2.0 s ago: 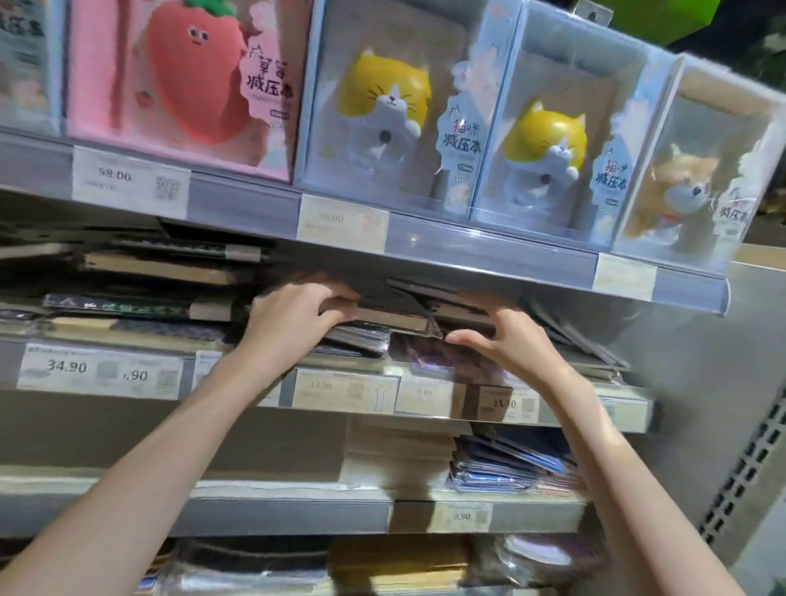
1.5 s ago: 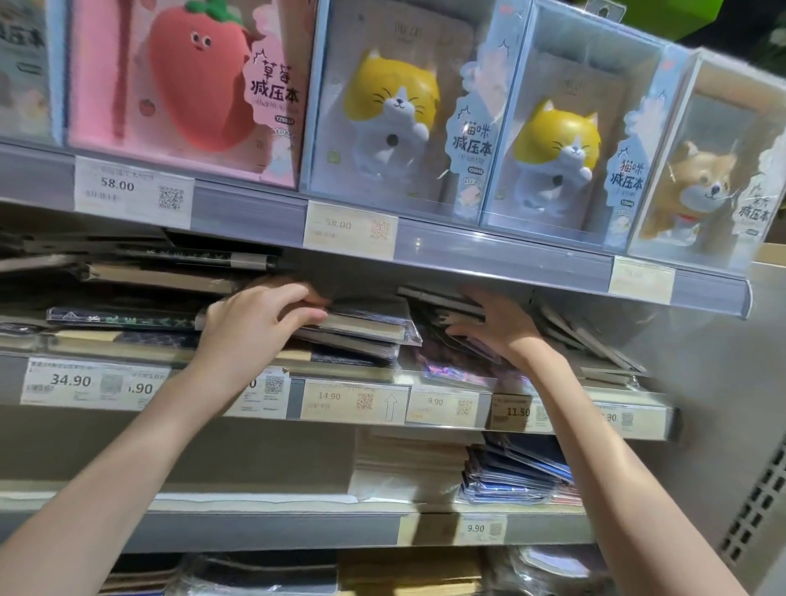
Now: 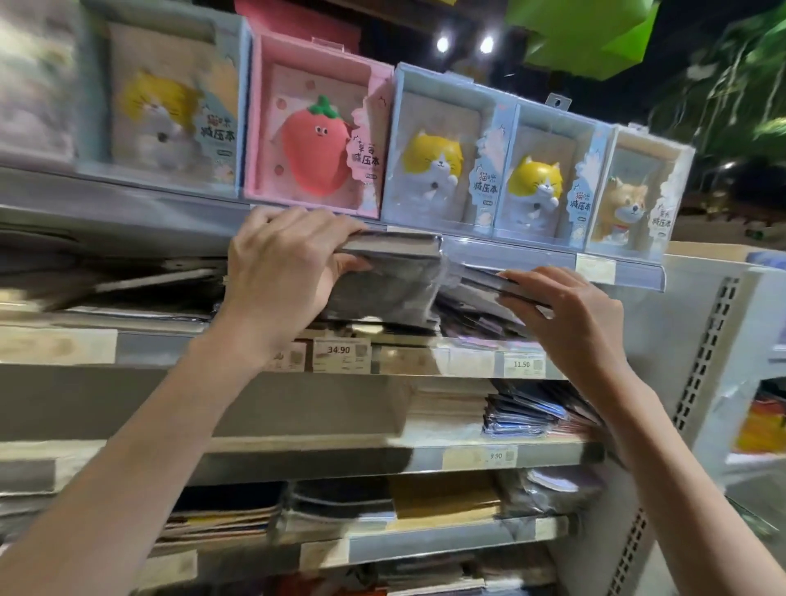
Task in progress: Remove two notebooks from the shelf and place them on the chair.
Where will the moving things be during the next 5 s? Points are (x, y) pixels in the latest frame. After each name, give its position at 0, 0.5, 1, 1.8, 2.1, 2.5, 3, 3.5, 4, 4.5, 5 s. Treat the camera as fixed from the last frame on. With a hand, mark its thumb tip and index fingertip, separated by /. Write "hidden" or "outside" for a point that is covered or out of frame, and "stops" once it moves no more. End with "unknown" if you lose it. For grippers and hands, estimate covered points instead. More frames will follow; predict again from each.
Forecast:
black checkered notebook with tan band: (375, 278) (223, 513) outside outside outside outside outside outside outside outside outside
small notebook with green lettering and white cartoon: (494, 295) (373, 472) outside outside outside outside outside outside outside outside outside
left hand: (350, 258)/(350, 230) (222, 479)/(222, 449) outside outside outside outside outside outside outside outside outside
right hand: (496, 292)/(496, 277) (380, 471)/(383, 442) outside outside outside outside outside outside outside outside outside

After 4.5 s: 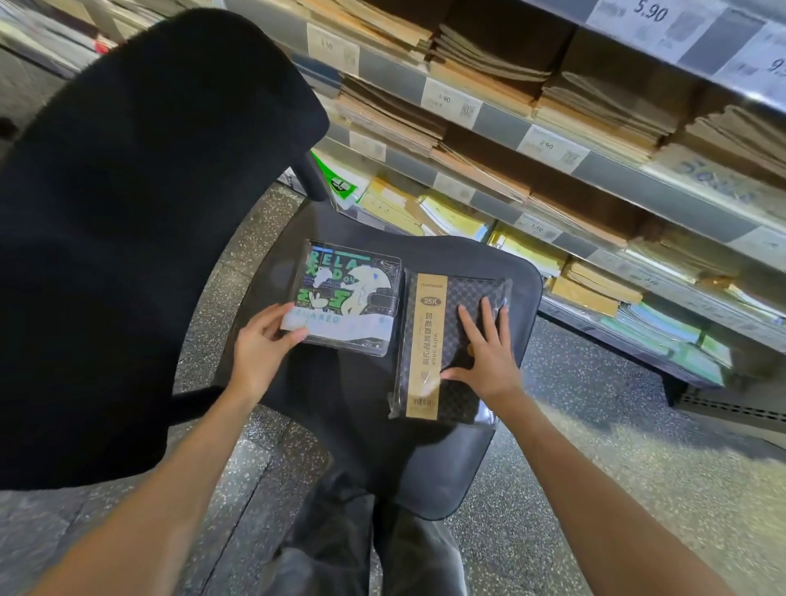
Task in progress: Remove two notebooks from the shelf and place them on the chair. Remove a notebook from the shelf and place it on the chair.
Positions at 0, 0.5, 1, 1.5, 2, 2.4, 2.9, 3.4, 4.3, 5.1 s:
left hand: (303, 333)/(293, 303) (326, 344)/(290, 304) (338, 334)/(325, 300) (417, 253)/(420, 211) outside unknown
right hand: (440, 371)/(465, 302) (448, 374)/(489, 317) (468, 359)/(487, 323) (527, 299)/(550, 261) outside unknown

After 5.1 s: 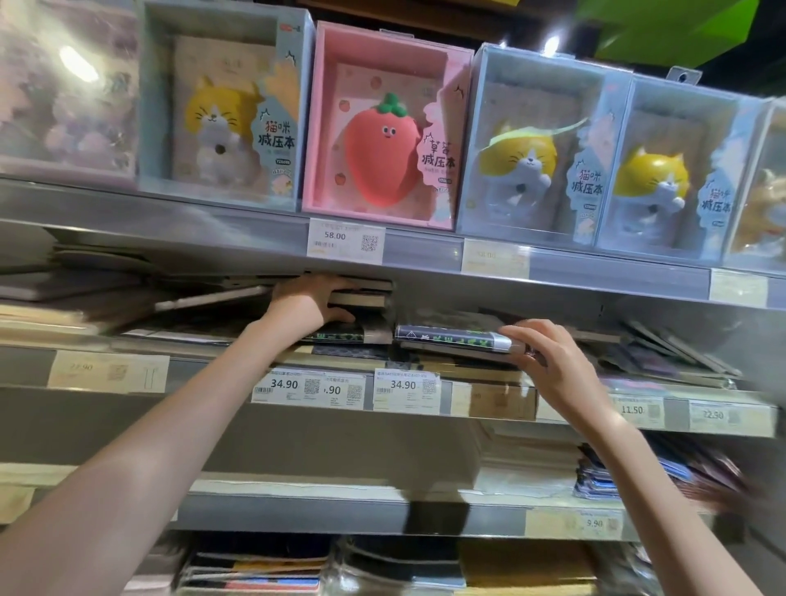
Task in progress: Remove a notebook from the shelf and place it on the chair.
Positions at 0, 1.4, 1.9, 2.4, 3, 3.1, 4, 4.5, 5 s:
black checkered notebook with tan band: (346, 297) (333, 316) (334, 284) (327, 244) (214, 241) (196, 272) outside outside outside
small notebook with green lettering and white cartoon: (454, 337) (457, 344) (451, 338) (473, 321) (415, 414) (381, 466) outside outside outside
left hand: (359, 313)/(359, 280) (357, 331)/(363, 293) (326, 279)/(341, 255) (308, 212)/(311, 167) (187, 163)/(172, 87) (164, 197)/(148, 124) outside outside outside
right hand: (509, 356)/(501, 330) (486, 352)/(490, 336) (466, 338)/(471, 327) (501, 299)/(517, 291) (469, 357)/(487, 335) (447, 388)/(469, 361) outside outside outside

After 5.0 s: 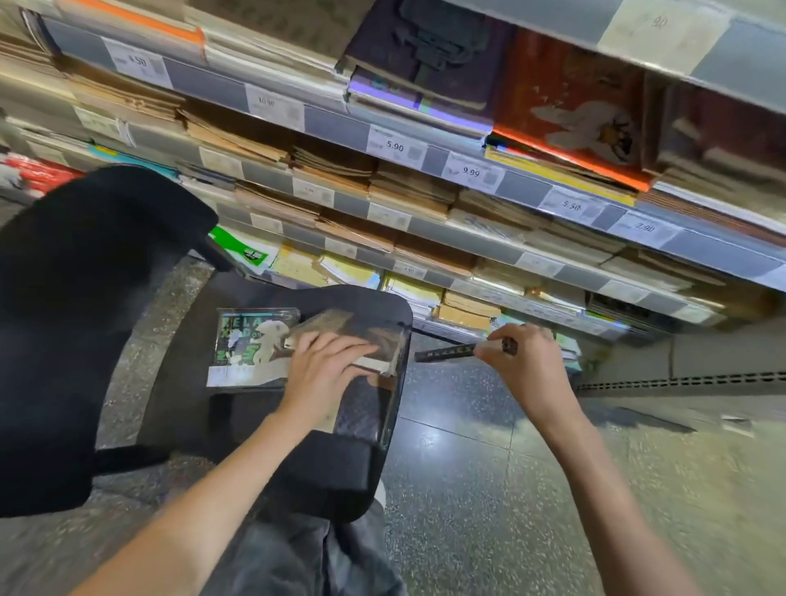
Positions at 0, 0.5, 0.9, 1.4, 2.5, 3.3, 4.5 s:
black checkered notebook with tan band: (356, 350) (354, 376) (343, 390) (343, 390) (343, 390) (343, 390) hidden
small notebook with green lettering and white cartoon: (459, 353) (430, 370) (394, 359) (317, 328) (249, 339) (213, 345) hidden
left hand: (368, 363)/(372, 348) (362, 441)/(366, 414) (362, 349)/(366, 329) (312, 341)/(311, 321) (228, 342)/(236, 321) (336, 227)/(348, 209) unknown
right hand: (475, 344)/(485, 337) (445, 367)/(456, 353) (398, 374)/(405, 355) (356, 388)/(352, 365) (333, 389)/(337, 356) (399, 257)/(413, 235) unknown

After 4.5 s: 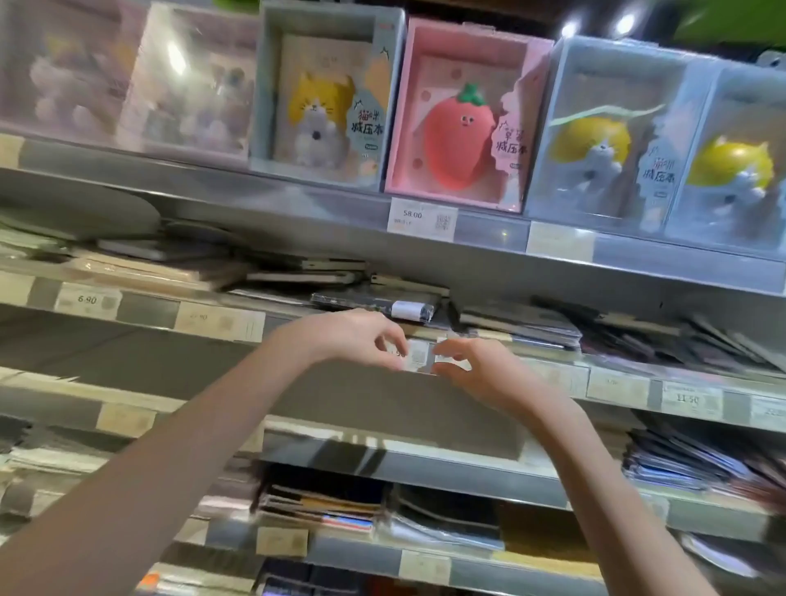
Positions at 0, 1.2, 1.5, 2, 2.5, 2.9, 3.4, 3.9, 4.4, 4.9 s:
black checkered notebook with tan band: (329, 264) (333, 251) (335, 253) (327, 253) (323, 271) (328, 274) (289, 232) (199, 395) outside outside
black checkered notebook with tan band: (408, 285) (390, 276) (389, 277) (411, 263) (415, 289) (418, 295) (423, 263) (413, 403) outside outside
left hand: (408, 362)/(411, 355) (329, 258)/(326, 251) (322, 255)/(323, 252) (290, 246)/(298, 251) (323, 294)/(323, 253) (294, 296)/(315, 264) (248, 236)/(280, 195) (244, 296)/(288, 267) outside outside
right hand: (431, 362)/(427, 353) (383, 276)/(390, 274) (390, 275)/(391, 279) (411, 252)/(412, 244) (411, 316)/(418, 272) (423, 328)/(426, 301) (434, 270)/(442, 254) (430, 342)/(439, 312) outside outside

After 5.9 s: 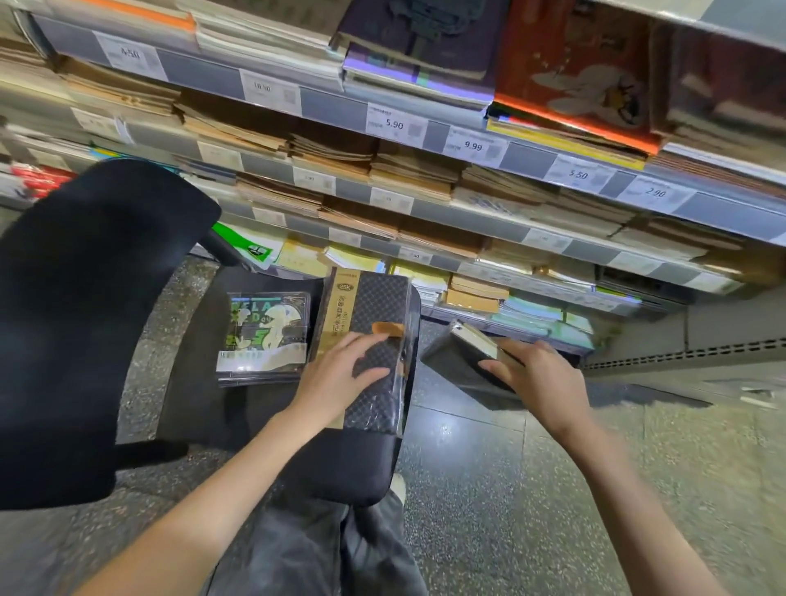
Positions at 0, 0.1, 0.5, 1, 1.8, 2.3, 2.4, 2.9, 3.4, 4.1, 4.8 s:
black checkered notebook with tan band: (470, 361) (464, 349) (395, 319) (362, 340) (362, 340) (372, 384) (372, 385) (371, 389) (371, 389) (371, 389) hidden
left hand: (389, 364)/(391, 328) (406, 352)/(402, 309) (402, 314)/(400, 296) (331, 396)/(337, 354) (352, 352)/(334, 303) (357, 392)/(334, 342) (356, 392)/(333, 341) (355, 371)/(347, 327) (370, 306)/(368, 263) (470, 81)/(472, 23) unknown
right hand: (482, 355)/(488, 339) (472, 349)/(476, 323) (407, 346)/(414, 311) (393, 348)/(404, 315) (372, 338)/(407, 288) (382, 379)/(414, 326) (381, 378)/(415, 325) (403, 364)/(423, 325) (413, 312)/(434, 275) (544, 130)/(583, 74) unknown

